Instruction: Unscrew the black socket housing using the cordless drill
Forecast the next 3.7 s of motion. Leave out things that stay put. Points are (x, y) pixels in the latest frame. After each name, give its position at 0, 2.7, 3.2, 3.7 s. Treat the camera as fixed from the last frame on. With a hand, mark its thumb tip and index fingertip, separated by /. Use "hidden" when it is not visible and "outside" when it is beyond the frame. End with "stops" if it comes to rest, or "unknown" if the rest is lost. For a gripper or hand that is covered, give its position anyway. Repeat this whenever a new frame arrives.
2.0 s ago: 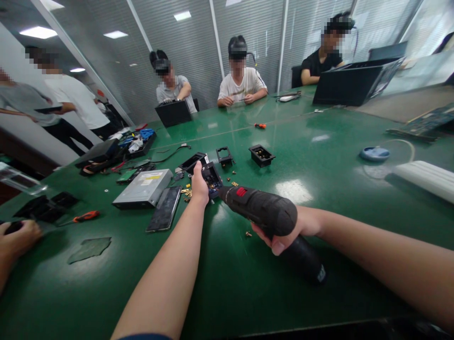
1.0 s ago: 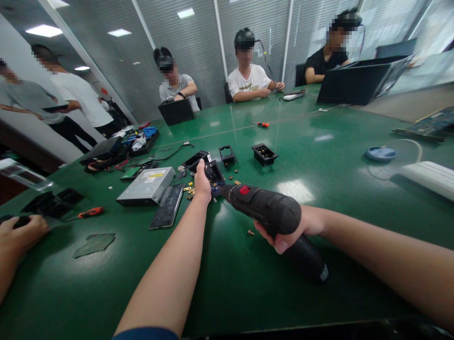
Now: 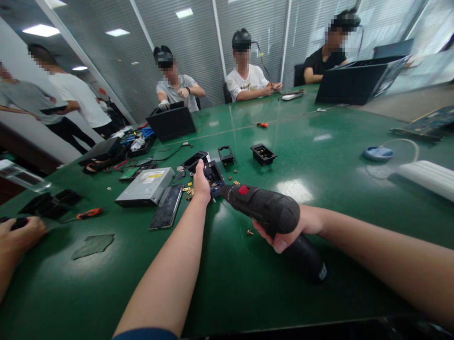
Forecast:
right hand: (277, 268)/(262, 233) (279, 265)/(263, 244) stops

